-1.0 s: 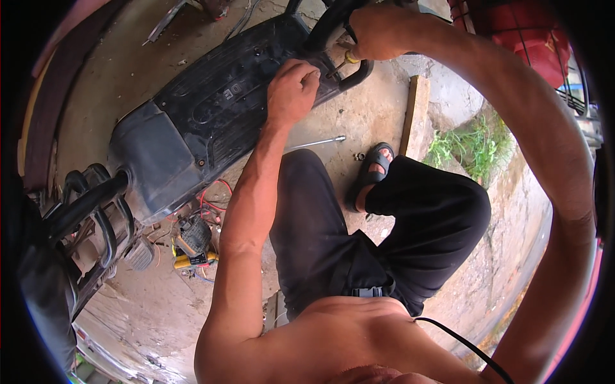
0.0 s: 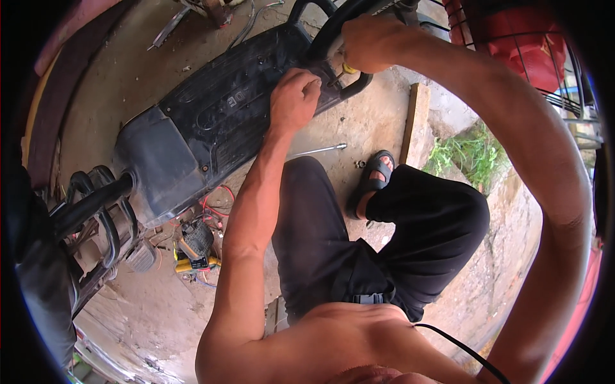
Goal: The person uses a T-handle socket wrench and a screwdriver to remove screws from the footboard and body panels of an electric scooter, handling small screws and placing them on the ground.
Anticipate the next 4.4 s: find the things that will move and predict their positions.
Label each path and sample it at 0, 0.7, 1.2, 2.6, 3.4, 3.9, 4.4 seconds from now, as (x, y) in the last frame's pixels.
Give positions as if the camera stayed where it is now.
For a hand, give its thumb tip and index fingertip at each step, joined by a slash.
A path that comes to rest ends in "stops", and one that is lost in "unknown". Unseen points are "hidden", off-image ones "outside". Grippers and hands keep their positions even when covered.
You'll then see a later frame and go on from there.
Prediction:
yellow-handled screwdriver: (347, 68) (345, 70) (346, 70) (366, 56) (387, 49) (386, 62) (386, 64)
left hand: (315, 81)/(314, 78) (314, 80)/(314, 78) (315, 81)/(314, 78) (312, 81)/(311, 78) (309, 81)/(309, 79) (306, 166)/(306, 162) (328, 147)/(326, 144)
right hand: (353, 60)/(367, 56) (361, 60)/(368, 57) (368, 67)/(363, 60) (366, 82)/(376, 83) (367, 48)/(357, 44) (367, 48)/(364, 41) (364, 44)/(356, 47)

